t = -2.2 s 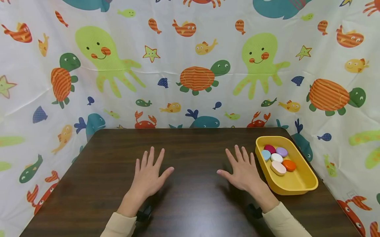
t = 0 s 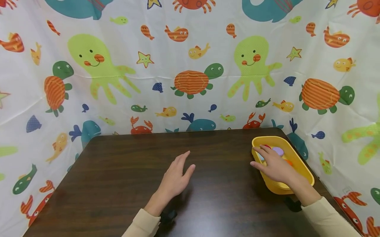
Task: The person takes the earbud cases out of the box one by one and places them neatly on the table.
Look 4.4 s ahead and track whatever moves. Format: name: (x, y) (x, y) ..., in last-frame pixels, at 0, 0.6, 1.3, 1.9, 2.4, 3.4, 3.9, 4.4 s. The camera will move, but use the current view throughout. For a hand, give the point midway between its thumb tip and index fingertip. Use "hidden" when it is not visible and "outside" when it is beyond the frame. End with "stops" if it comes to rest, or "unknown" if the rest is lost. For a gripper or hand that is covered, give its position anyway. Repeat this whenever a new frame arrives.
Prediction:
left hand: (181, 157) (190, 156) (198, 157) (203, 157) (210, 154) (223, 155) (228, 156) (231, 157)
right hand: (239, 154) (251, 152) (263, 150) (271, 150) (274, 152) (278, 154) (279, 154) (276, 156)

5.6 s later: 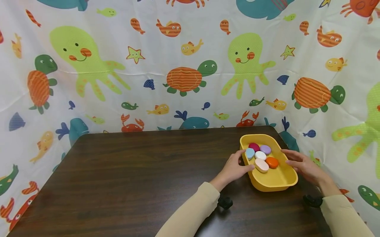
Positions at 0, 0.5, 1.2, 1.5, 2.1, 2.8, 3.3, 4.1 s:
yellow plastic box: (268, 163) (268, 163) (268, 163) (267, 162) (261, 162) (255, 162) (251, 162) (246, 162)
left hand: (236, 156) (238, 157) (237, 158) (236, 157) (230, 157) (224, 157) (220, 156) (214, 155)
right hand: (268, 154) (268, 154) (268, 154) (267, 154) (262, 154) (256, 154) (253, 154) (248, 155)

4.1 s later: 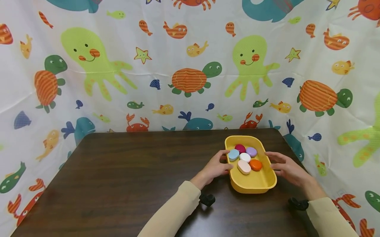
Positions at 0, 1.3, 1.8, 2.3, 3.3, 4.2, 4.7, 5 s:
yellow plastic box: (251, 164) (241, 164) (236, 164) (233, 164) (225, 165) (217, 165) (213, 165) (211, 165)
left hand: (219, 157) (209, 157) (205, 157) (202, 157) (194, 158) (186, 158) (182, 158) (180, 158)
right hand: (253, 157) (244, 158) (239, 157) (236, 157) (228, 157) (221, 158) (218, 157) (215, 158)

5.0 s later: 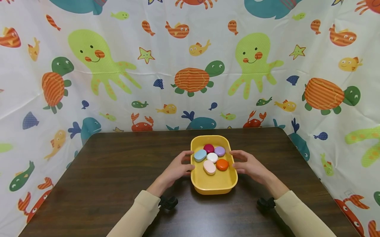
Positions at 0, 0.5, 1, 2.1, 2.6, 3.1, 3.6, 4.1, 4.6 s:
yellow plastic box: (214, 165) (210, 165) (204, 164) (194, 165) (189, 165) (184, 166) (178, 166) (172, 167) (168, 167)
left hand: (183, 157) (179, 158) (174, 158) (165, 157) (160, 158) (155, 158) (150, 158) (144, 159) (140, 159)
right hand: (218, 157) (214, 157) (210, 157) (200, 158) (196, 158) (191, 159) (186, 159) (180, 159) (176, 160)

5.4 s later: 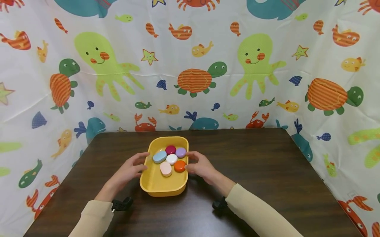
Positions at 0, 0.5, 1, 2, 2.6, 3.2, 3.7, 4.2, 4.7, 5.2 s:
right hand: (174, 159) (173, 159) (174, 155) (159, 154) (150, 160) (149, 170) (150, 169) (146, 172) (145, 178) (144, 181)

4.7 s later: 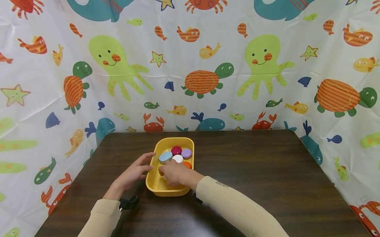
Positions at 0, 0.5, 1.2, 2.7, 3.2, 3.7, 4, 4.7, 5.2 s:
right hand: (153, 177) (152, 180) (156, 175) (170, 154) (177, 146) (183, 143) (185, 144) (189, 148) (190, 151)

